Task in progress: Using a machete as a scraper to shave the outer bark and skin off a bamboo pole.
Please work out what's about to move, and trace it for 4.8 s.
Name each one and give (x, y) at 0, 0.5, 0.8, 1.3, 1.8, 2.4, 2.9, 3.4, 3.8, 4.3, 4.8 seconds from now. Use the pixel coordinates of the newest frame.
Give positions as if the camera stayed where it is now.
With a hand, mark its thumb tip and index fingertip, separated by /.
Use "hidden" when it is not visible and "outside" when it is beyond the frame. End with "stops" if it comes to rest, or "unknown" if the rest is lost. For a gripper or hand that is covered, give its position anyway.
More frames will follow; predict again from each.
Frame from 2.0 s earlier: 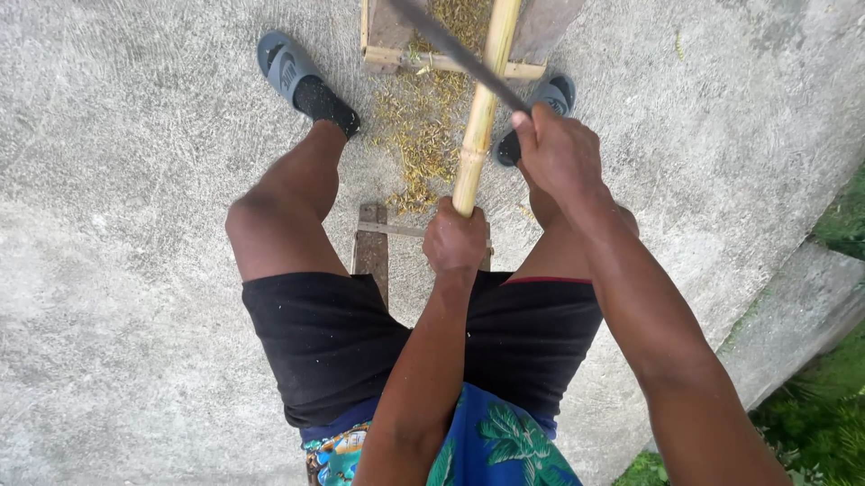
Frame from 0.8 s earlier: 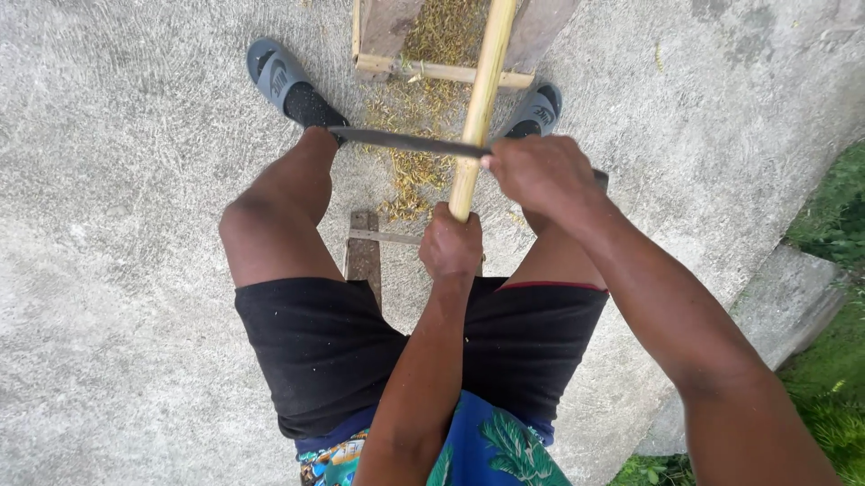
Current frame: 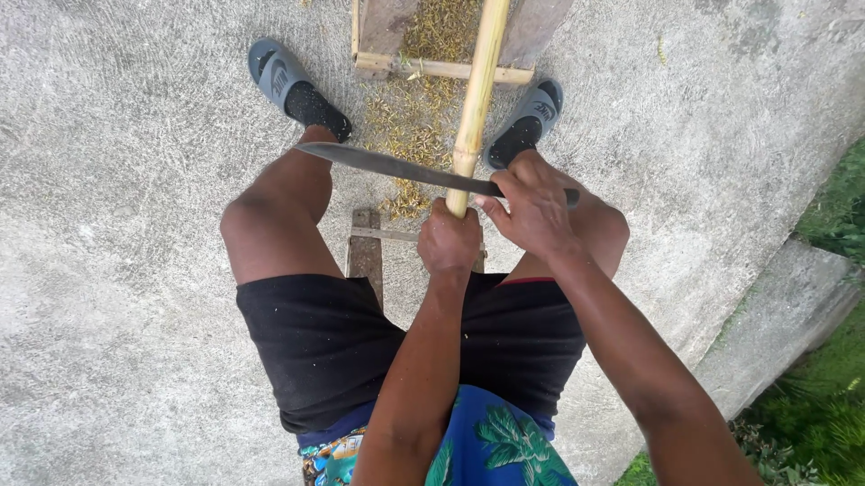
long steel machete with black handle: (438, 178) (449, 144) (449, 131) (442, 137) (434, 168) (435, 186) (442, 169) (443, 138) (430, 178) (451, 115) (448, 157)
left hand: (470, 210)/(455, 212) (470, 208)/(453, 212) (470, 207)/(454, 213) (469, 207)/(454, 211) (469, 208)/(455, 213) (473, 206)/(454, 207) (470, 205)/(452, 209) (470, 209)/(454, 210) (470, 202)/(453, 208) (470, 209)/(453, 204) (463, 202)/(448, 195)
right hand: (477, 201)/(496, 183) (485, 170)/(517, 175) (485, 159)/(512, 168) (478, 165)/(503, 172) (473, 187)/(496, 188) (471, 201)/(499, 201) (462, 184)/(494, 181) (473, 162)/(502, 173) (466, 196)/(497, 191) (483, 150)/(508, 159) (471, 174)/(501, 178)

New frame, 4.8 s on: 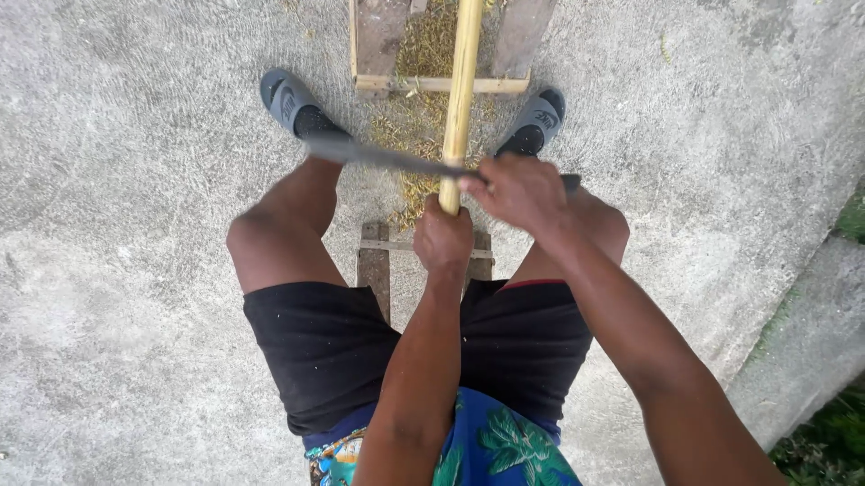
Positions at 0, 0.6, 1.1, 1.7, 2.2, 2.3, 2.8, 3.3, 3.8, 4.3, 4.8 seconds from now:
long steel machete with black handle: (441, 169) (439, 147) (449, 146) (464, 36) (474, 39) (446, 131) (447, 135) (473, 48) (455, 55) (437, 108) (440, 134)
right hand: (462, 184)/(495, 187) (463, 160)/(488, 163) (472, 156)/(501, 164) (495, 37)/(515, 42) (497, 61)/(514, 72) (477, 133)/(484, 141) (480, 139)/(495, 149) (494, 84)/(506, 95) (488, 81)/(506, 94) (474, 125)/(490, 138) (473, 140)/(486, 142)

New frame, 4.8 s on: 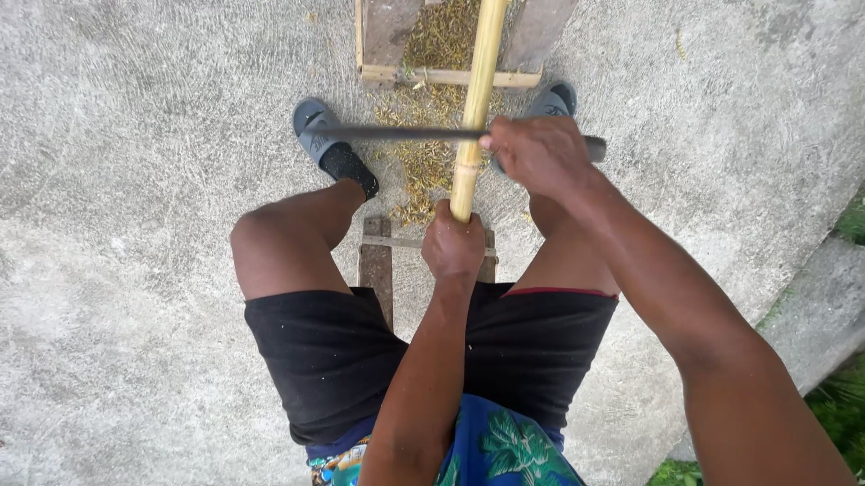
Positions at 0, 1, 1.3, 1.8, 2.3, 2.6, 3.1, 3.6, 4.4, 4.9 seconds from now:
long steel machete with black handle: (454, 134) (463, 132) (491, 60) (451, 150) (471, 69) (471, 129) (484, 81) (508, 114) (473, 152) (466, 200)
left hand: (472, 216)/(456, 210) (476, 212)/(460, 204) (477, 213)/(462, 208) (476, 213)/(459, 208) (476, 212)/(460, 206) (475, 210)/(460, 203) (475, 212)/(461, 209) (495, 231)/(484, 226) (490, 242)/(480, 240) (491, 228)/(469, 229)
right hand: (489, 142)/(502, 144) (499, 152)/(507, 155) (519, 84)/(537, 100) (487, 158)/(506, 163) (519, 95)/(528, 105) (503, 138)/(514, 150) (514, 105)/(526, 118) (531, 155)/(543, 169) (508, 179)/(520, 189) (497, 227)/(510, 217)

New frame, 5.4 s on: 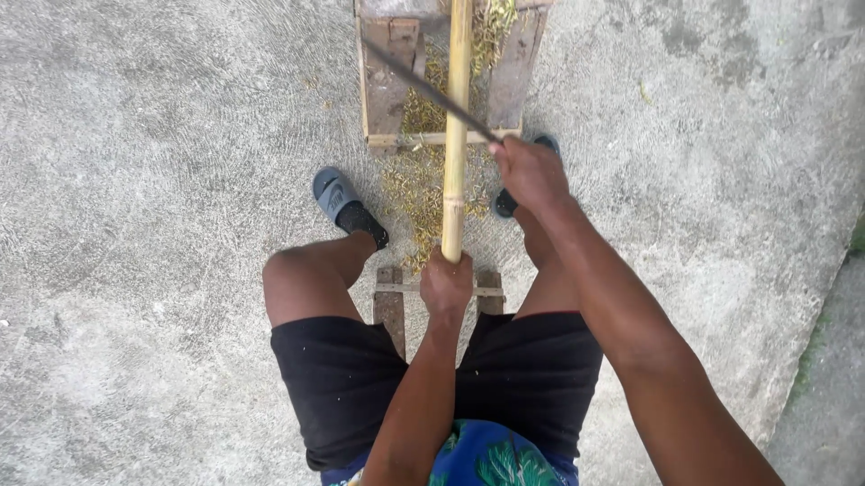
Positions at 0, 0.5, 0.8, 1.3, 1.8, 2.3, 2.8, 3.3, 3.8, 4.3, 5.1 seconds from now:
long steel machete with black handle: (459, 113) (483, 78) (478, 162) (467, 142) (446, 183) (438, 220) (451, 183) (484, 116) (477, 96) (464, 50) (458, 156)
left hand: (464, 254)/(452, 258) (464, 249)/(453, 255) (463, 252)/(451, 259) (463, 253)/(450, 256) (464, 260)/(454, 258) (467, 270)/(457, 260) (475, 244)/(446, 235) (471, 241)/(459, 243) (445, 108)/(417, 89) (438, 54)/(420, 39) (434, 158)/(409, 154)
right hand: (492, 151)/(502, 161) (504, 120)/(514, 137) (490, 179)/(507, 187) (487, 171)/(509, 184) (475, 189)/(494, 201) (463, 229)/(488, 225) (475, 212)/(496, 216) (515, 153)/(514, 155) (497, 100)/(521, 111) (490, 59)/(508, 65) (481, 163)/(497, 173)

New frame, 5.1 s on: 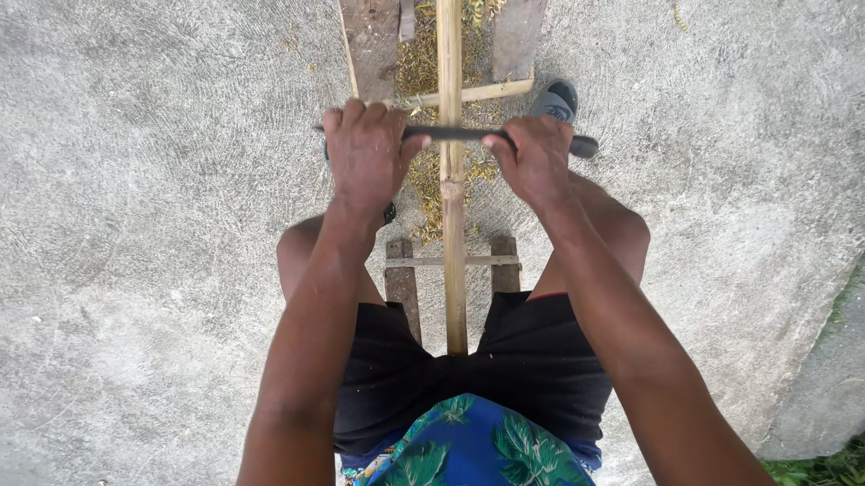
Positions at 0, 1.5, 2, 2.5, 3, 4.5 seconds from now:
long steel machete with black handle: (457, 134) (437, 78) (442, 152) (468, 91) (449, 154) (538, 266)
yellow bamboo pole: (451, 190) (451, 190) (451, 190) (438, 206) (443, 206) (449, 206)
left hand: (428, 140)/(400, 137) (420, 80)/(389, 67) (425, 151)/(403, 152) (465, 245)/(434, 221) (456, 242)/(440, 239) (467, 222)/(471, 199)
right hand: (483, 139)/(502, 147) (469, 90)/(483, 106) (477, 164)/(485, 172) (489, 116)/(510, 126) (471, 172)/(495, 181) (548, 294)/(571, 283)

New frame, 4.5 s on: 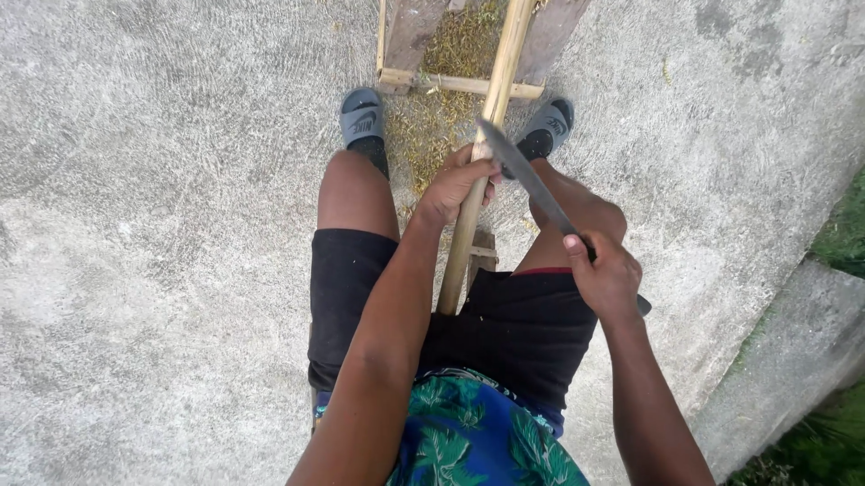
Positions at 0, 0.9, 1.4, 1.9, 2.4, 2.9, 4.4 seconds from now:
long steel machete with black handle: (557, 216) (590, 229) (605, 245) (603, 241) (611, 240) (615, 231) (611, 221)
yellow bamboo pole: (482, 153) (496, 132) (500, 128) (497, 121) stops
left hand: (499, 166)/(498, 155) (513, 148)/(504, 109) (528, 139)/(513, 103) (527, 132)/(504, 91) (527, 122)/(505, 99) (535, 121)/(510, 92) (535, 112)/(503, 75)
right hand: (567, 237)/(582, 237) (592, 254)/(612, 269) (603, 262)/(622, 280) (597, 258)/(621, 276) (605, 256)/(625, 269) (608, 249)/(630, 267) (605, 241)/(625, 256)

